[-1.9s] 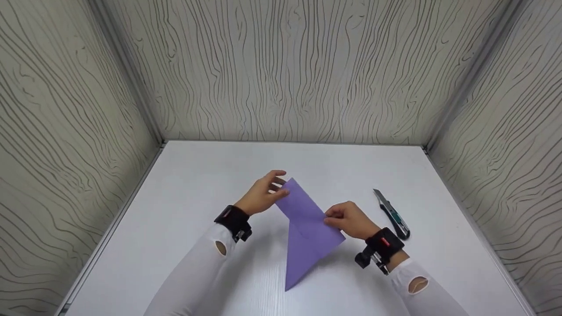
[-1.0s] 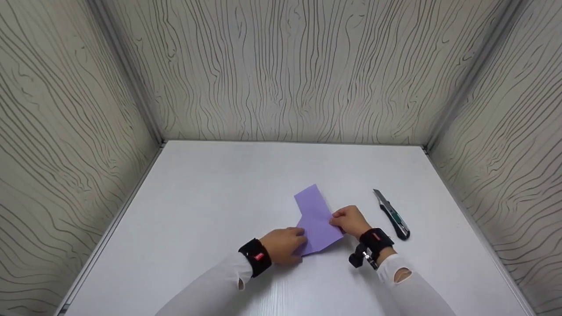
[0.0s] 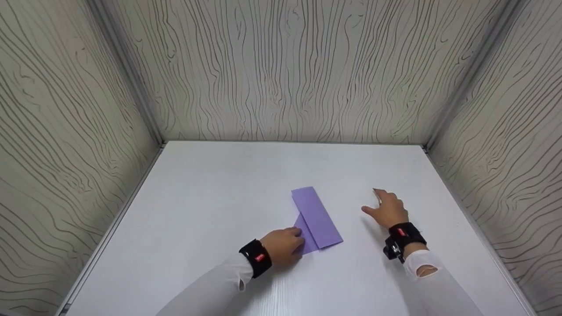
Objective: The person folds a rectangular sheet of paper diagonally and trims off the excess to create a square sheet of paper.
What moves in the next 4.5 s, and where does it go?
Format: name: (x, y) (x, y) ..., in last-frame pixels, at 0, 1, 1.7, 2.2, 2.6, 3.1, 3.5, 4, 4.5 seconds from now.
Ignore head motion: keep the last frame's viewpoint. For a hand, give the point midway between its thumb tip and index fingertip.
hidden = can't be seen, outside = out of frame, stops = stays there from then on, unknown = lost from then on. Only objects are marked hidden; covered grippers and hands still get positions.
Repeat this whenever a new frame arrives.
purple paper sheet: (314, 221) (314, 219) (308, 214) (307, 213) (306, 212) (304, 212) (302, 213) (300, 208) (298, 209)
black and green utility knife: (386, 206) (388, 208) (359, 209) (343, 222) (334, 239) (338, 238) (342, 234) stops
left hand: (305, 257) (306, 256) (306, 248) (305, 246) (306, 245) (304, 248) (305, 243) (315, 244) (322, 242)
right hand: (377, 207) (395, 223) (369, 223) (350, 236) (343, 254) (348, 251) (353, 249) stops

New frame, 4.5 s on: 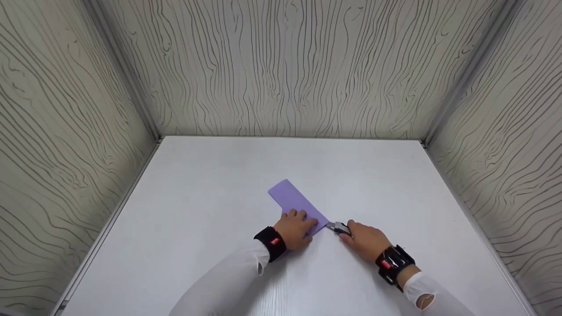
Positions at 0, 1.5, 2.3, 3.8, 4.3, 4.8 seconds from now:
left hand: (321, 238) (308, 233) stops

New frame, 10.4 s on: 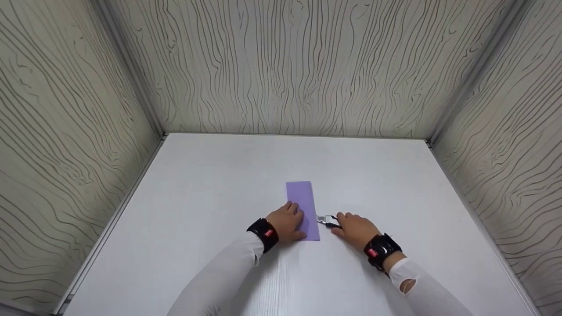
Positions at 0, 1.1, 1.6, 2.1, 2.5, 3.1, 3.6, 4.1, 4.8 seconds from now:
purple paper sheet: (305, 211) (306, 215) (306, 215) (305, 215) (305, 215) (306, 215) (306, 216) (306, 221) (307, 222)

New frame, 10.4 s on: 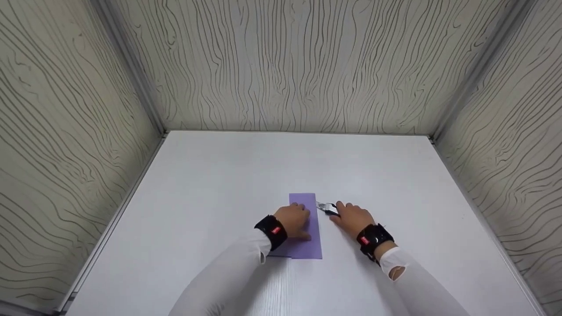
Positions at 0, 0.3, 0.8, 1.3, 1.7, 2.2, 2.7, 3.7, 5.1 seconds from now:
purple paper sheet: (309, 226) (309, 226) (309, 226) (309, 226) (309, 226) (309, 226) (309, 225) (306, 212) (300, 207)
black and green utility knife: (331, 210) (331, 209) (331, 207) (332, 206) (331, 204) (331, 202) (351, 198) (396, 199) (403, 207)
left hand: (313, 237) (314, 237) (314, 237) (314, 236) (314, 236) (313, 236) (313, 236) (307, 217) (297, 239)
right hand: (342, 223) (341, 221) (341, 220) (341, 218) (341, 217) (340, 214) (360, 209) (405, 210) (309, 232)

